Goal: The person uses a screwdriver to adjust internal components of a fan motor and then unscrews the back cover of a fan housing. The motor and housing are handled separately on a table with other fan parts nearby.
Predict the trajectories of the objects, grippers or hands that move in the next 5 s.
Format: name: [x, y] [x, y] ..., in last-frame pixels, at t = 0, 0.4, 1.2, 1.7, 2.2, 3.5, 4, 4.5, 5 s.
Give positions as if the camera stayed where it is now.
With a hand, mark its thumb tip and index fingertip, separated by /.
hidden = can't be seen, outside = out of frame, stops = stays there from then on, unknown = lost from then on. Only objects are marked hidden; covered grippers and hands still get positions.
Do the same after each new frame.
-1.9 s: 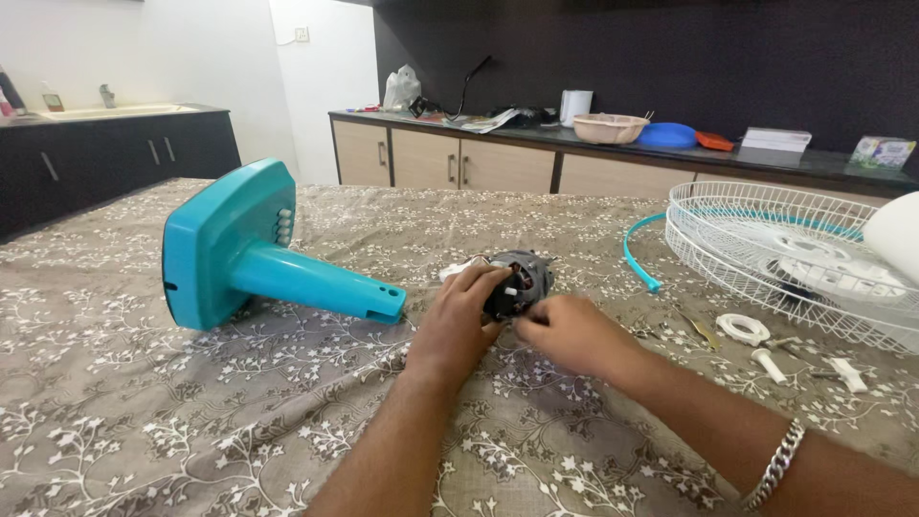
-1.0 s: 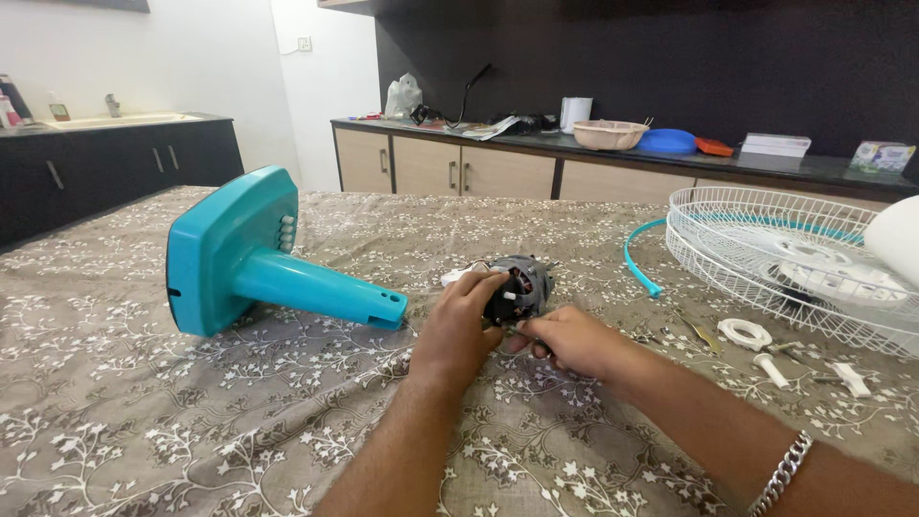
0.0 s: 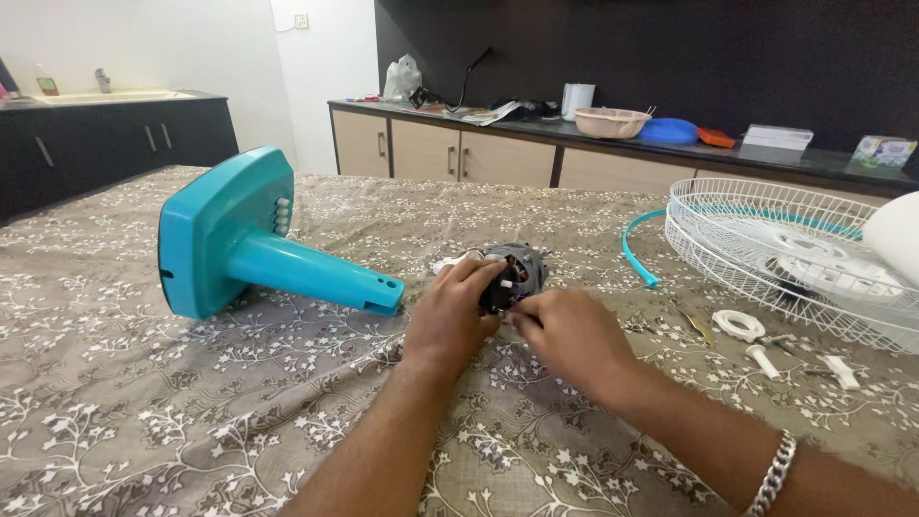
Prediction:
green-handled screwdriver: [523, 314] hidden hidden [526, 318] [527, 308] [542, 323] [526, 318] [519, 310] [516, 321]
right hand: [519, 321]/[518, 320] [513, 316]/[523, 342] [515, 308]/[534, 331] [519, 322]/[514, 311] [519, 315]/[525, 317] [531, 329]/[532, 326] [532, 315]/[525, 337] [530, 312]/[523, 324] [525, 321]/[516, 342]

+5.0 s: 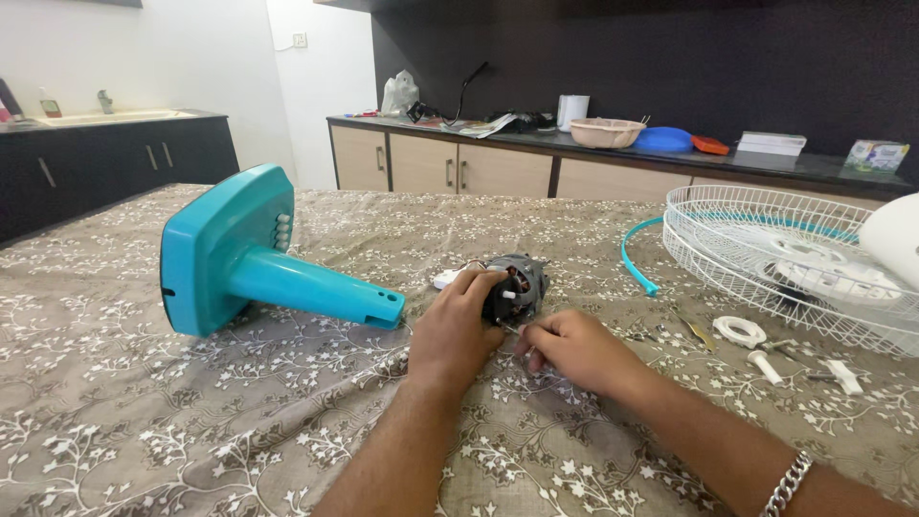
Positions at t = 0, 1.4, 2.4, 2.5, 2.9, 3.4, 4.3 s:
green-handled screwdriver: [517, 332] [523, 326] [530, 329] [529, 330] [540, 338] stops

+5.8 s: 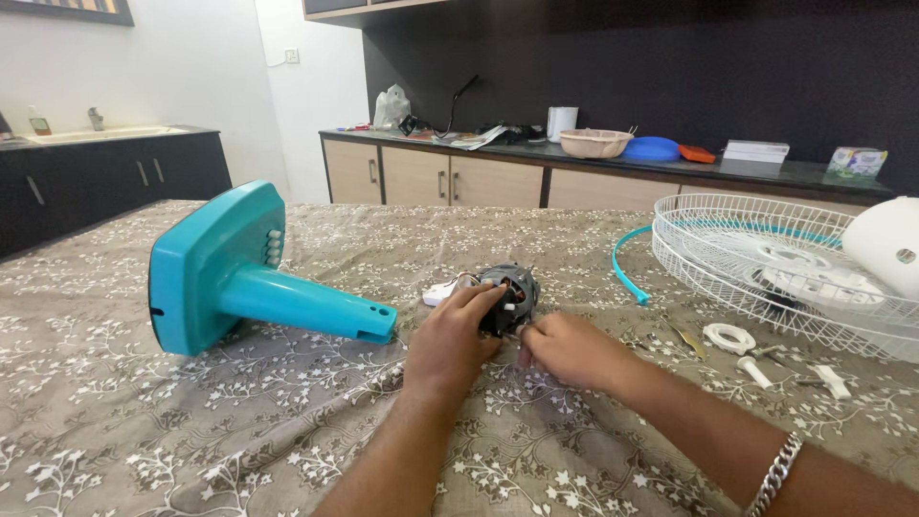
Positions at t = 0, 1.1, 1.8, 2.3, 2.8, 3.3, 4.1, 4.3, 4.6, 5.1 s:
green-handled screwdriver: [521, 333] [522, 333] [532, 350] [520, 349] [511, 342] [538, 353] [511, 335] [521, 338] [516, 343] [517, 297]
left hand: [497, 347]/[500, 287] [499, 348]/[498, 285] [498, 344]/[496, 289] [505, 346]/[496, 290] [498, 344]/[496, 288] [500, 346]/[496, 290] [494, 346]/[498, 285] [493, 346]/[498, 287] [492, 346]/[494, 289] [517, 321]/[493, 302]
right hand: [525, 333]/[527, 363] [515, 342]/[523, 350] [524, 338]/[508, 352] [520, 342]/[510, 353] [515, 341]/[511, 353] [519, 340]/[513, 362] [520, 335]/[511, 358] [525, 351]/[513, 344] [521, 355]/[514, 337] [523, 281]/[521, 282]

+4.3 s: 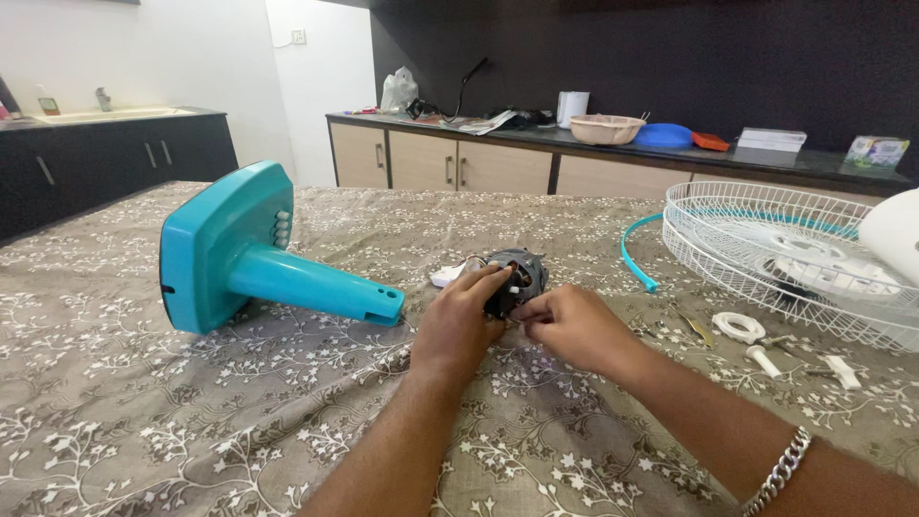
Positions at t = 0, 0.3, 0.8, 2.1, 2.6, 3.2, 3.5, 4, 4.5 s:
grey fan motor: [515, 279] [515, 276] [505, 265] [527, 272] [538, 268] [530, 273] [524, 273] [518, 275] [517, 274]
green-handled screwdriver: [528, 320] [523, 325] [526, 278] [488, 288] [507, 290] [504, 297] [502, 302] hidden hidden
left hand: [501, 327]/[507, 269] [500, 327]/[502, 270] [526, 302]/[501, 283] [486, 289]/[485, 295] [503, 296]/[501, 295] [515, 310]/[493, 311] [534, 308]/[491, 313] [528, 311]/[486, 329] [524, 311]/[491, 303]
right hand: [533, 332]/[521, 325] [528, 336]/[522, 318] [532, 261]/[530, 263] [517, 308]/[538, 248] [524, 305]/[552, 246] [522, 312]/[541, 251] [529, 315]/[533, 250] [519, 320]/[526, 256] [521, 310]/[525, 253]

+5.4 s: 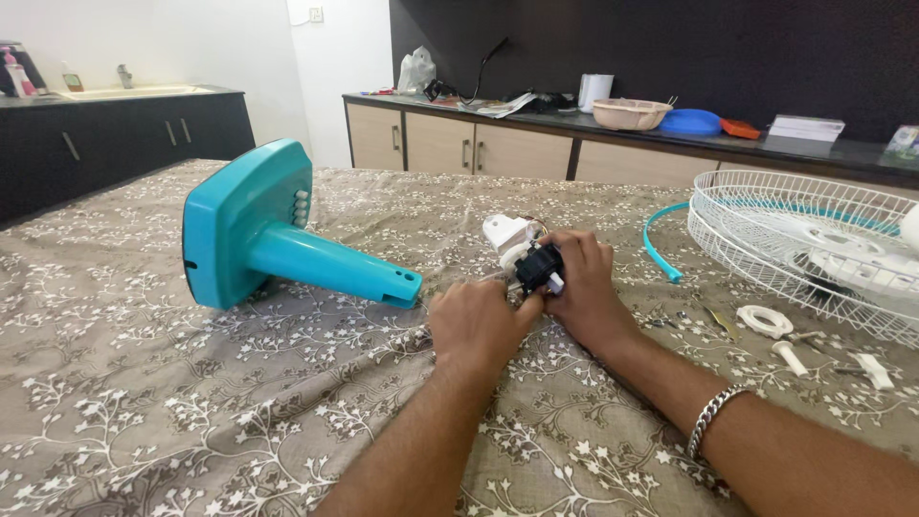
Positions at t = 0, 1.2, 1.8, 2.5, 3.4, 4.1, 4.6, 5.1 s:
grey fan motor: [536, 261] [533, 265] [521, 281] [533, 267] [540, 262] stops
green-handled screwdriver: hidden hidden [490, 304] [449, 352] hidden hidden hidden hidden
left hand: [542, 302]/[497, 313] [545, 308]/[501, 315] [537, 343]/[484, 333] [481, 325]/[474, 305] [515, 317]/[519, 254] [525, 322]/[531, 253] [525, 324]/[531, 250] [516, 311]/[535, 253]
right hand: [543, 297]/[545, 241] [549, 299]/[543, 243] [535, 325]/[514, 256] [510, 312]/[535, 313] [582, 306]/[580, 322] [583, 313]/[577, 326] [546, 314]/[570, 322] [517, 302]/[549, 300]

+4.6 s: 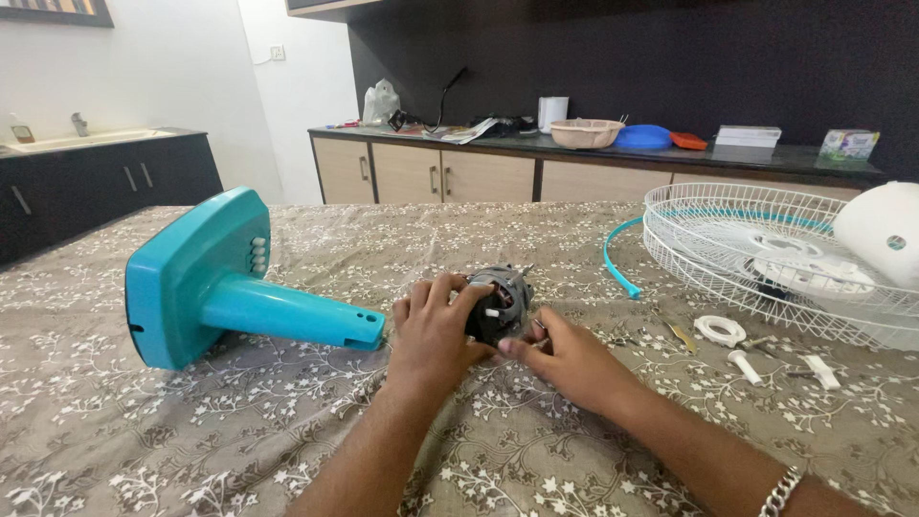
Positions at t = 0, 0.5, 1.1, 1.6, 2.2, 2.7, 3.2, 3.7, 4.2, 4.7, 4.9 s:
black plastic gearbox cover: [488, 317] [490, 316] [585, 303] [638, 295] [614, 312] stops
left hand: [488, 360]/[487, 286] [478, 348]/[491, 289] [487, 339]/[461, 284] [477, 326]/[442, 294] [472, 327]/[443, 302] [470, 336]/[446, 294] [460, 325]/[447, 297] [465, 332]/[452, 298] [478, 347]/[458, 297] stops
right hand: [509, 348]/[535, 352] [478, 339]/[510, 333] [577, 329]/[605, 301] [626, 319]/[655, 299] [635, 286]/[635, 292] [623, 305]/[625, 298] [642, 300]/[628, 292] [637, 311]/[635, 300] [498, 316]/[516, 329] [476, 313]/[490, 335] [480, 312]/[494, 337]

